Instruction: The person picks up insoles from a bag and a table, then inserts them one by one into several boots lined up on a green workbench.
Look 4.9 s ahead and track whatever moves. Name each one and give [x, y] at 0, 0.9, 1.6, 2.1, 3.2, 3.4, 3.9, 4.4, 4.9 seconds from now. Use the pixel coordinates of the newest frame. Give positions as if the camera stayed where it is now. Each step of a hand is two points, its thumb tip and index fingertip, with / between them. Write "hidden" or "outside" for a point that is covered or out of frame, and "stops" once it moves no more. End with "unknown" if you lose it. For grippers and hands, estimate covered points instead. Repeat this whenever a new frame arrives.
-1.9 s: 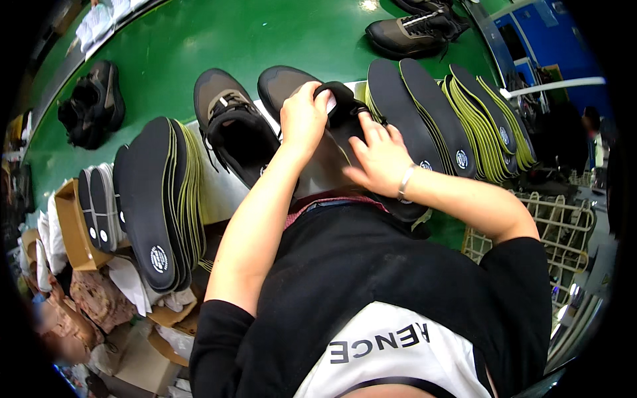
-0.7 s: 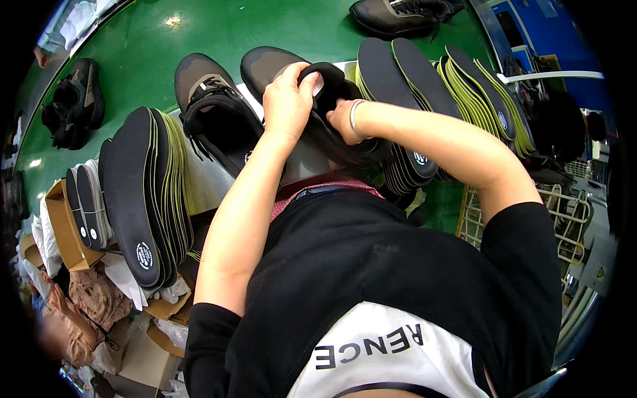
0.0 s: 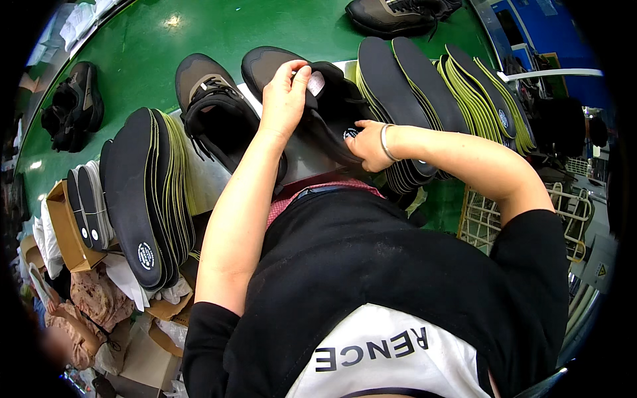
brown and black boot: [314, 101] [294, 101] [291, 106] [247, 99] [174, 29] stops
brown and black boot: [218, 114] [218, 114] [218, 114] [186, 81] [120, 58] stops
black insole with yellow underside: [340, 121] hidden [336, 128] [291, 120] hidden hidden hidden hidden hidden
bunch of black and yellow insoles: hidden hidden hidden hidden [390, 187] [390, 187] [390, 187] [396, 175] [400, 182]
left hand: [309, 68]/[304, 67] [302, 69]/[306, 73] [276, 98]/[263, 86] [236, 108]/[219, 89] [301, 106]/[296, 83] [304, 107]/[299, 86] [347, 230]/[343, 211] [357, 255]/[348, 231] [356, 254]/[349, 231]
right hand: [369, 166]/[360, 144] [332, 126]/[333, 119] [343, 105]/[344, 98] [342, 145]/[338, 118] [383, 266]/[380, 270] [397, 255]/[396, 257] [400, 220]/[402, 223] [387, 188]/[397, 193] [399, 191]/[403, 196]

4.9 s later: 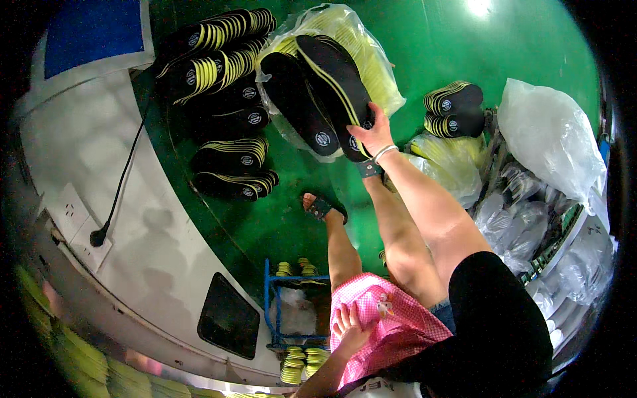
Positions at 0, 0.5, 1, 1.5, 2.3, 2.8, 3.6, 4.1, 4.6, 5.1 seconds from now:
bunch of black and yellow insoles: [338, 92] [388, 191] [341, 87] [370, 188] [323, 369] [300, 361] [297, 387] stops
left hand: [378, 323]/[351, 304] [359, 301]/[354, 285] [362, 313]/[350, 301] [371, 324]/[359, 316] [339, 370]/[351, 364] [325, 369]/[334, 353] outside outside outside outside
right hand: [350, 129]/[371, 104] [415, 229]/[399, 226] [352, 128]/[371, 101] [402, 243]/[396, 210] [338, 395]/[312, 386] [307, 376]/[290, 372] outside outside unknown

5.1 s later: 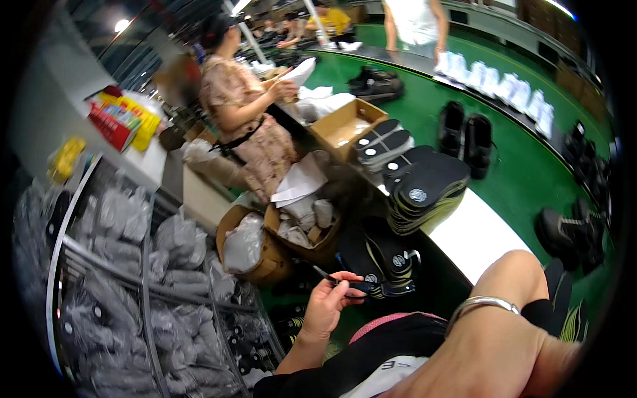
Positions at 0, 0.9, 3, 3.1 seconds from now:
dark-framed eyeglasses: [378, 288] [357, 293] [377, 277] [373, 280]
left hand: [341, 285]/[350, 279] [324, 291]/[332, 285] [340, 282]/[346, 275] [335, 285]/[341, 277]

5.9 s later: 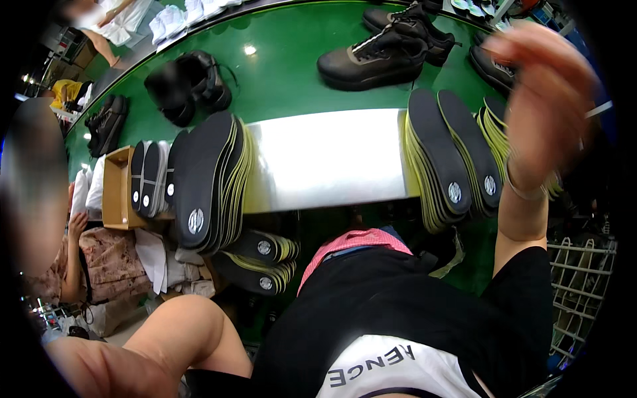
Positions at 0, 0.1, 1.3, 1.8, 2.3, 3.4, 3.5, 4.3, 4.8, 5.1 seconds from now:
brown and black boot: [371, 63] [371, 63] [331, 133] [328, 138] [332, 140] [339, 151] [343, 148] [362, 139] [343, 150] [321, 151]
black insole with yellow underside: [244, 274] [244, 274] [244, 274] [244, 274] [244, 274] [244, 274] [244, 274] [240, 283] [134, 297] [257, 157]
right hand: [510, 71]/[493, 52] [437, 37]/[430, 28] [346, 177]/[355, 170] [362, 172]/[361, 163] [352, 141]/[345, 112] [343, 120]/[343, 126] [349, 116]/[347, 120] [375, 105]/[366, 101] [400, 60]/[392, 56] [371, 219]/[357, 129]

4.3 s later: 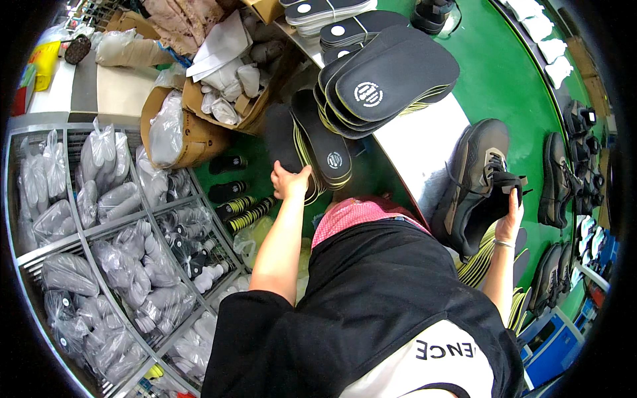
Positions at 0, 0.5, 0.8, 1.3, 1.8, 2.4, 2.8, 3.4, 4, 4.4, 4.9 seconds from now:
brown and black boot: [476, 187] [477, 181] [499, 176] [499, 176] [495, 172] [476, 170] [477, 172] [471, 185] stops
black insole with yellow underside: [285, 142] [299, 16] [576, 189] [551, 252] [533, 271] [483, 224] [501, 218] hidden hidden hidden hidden
left hand: [308, 168]/[274, 162] [314, 138]/[275, 90] [479, 252]/[494, 234] [528, 247]/[540, 212] [478, 204]/[514, 174] [487, 166]/[495, 159] [488, 163]/[494, 157] [491, 191]/[496, 185] [486, 187]/[494, 180] [486, 188]/[494, 181] [485, 201]/[496, 188]
right hand: [515, 192]/[512, 181] [564, 210]/[561, 199] [516, 267]/[543, 213] [510, 274]/[509, 267] [500, 287]/[502, 296] [464, 197]/[467, 199] [470, 245]/[479, 248] [464, 223]/[465, 219] [456, 218]/[458, 214] [452, 246]/[458, 228] [454, 208]/[451, 198]

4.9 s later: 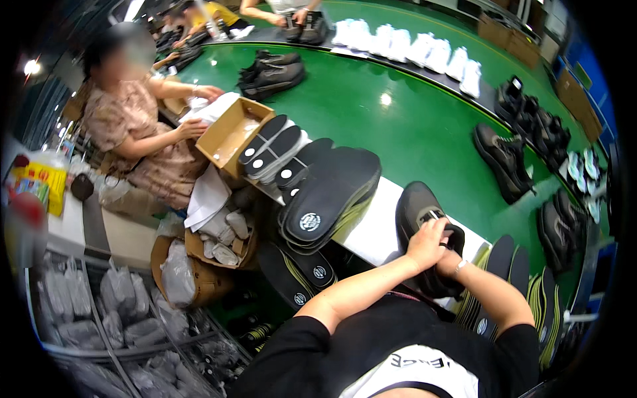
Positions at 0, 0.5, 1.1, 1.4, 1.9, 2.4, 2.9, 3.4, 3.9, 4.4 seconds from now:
brown and black boot: [428, 237] [411, 221] [396, 202] [381, 201] stops
brown and black boot: [502, 162] [502, 162] [488, 156] [484, 161] [442, 226] [441, 235] [437, 242] [437, 242] [441, 254] [442, 258]
black insole with yellow underside: hidden [410, 245] [398, 221] [388, 221] [373, 222] stops
left hand: [443, 242]/[445, 225] [405, 215]/[419, 198] [397, 250]/[398, 224] [374, 252]/[376, 228] [434, 252]/[425, 217] [440, 226]/[441, 210] [442, 221]/[437, 211] [443, 222]/[439, 213] [344, 294]/[343, 286] [298, 290]/[268, 292]
right hand: [428, 264]/[423, 257] [406, 256]/[403, 252] [510, 188]/[513, 174] [492, 192]/[492, 185] [423, 289]/[430, 277] [476, 239]/[472, 239] [446, 229]/[444, 224] [450, 227]/[445, 223] [503, 211]/[495, 217] [460, 264]/[467, 249]

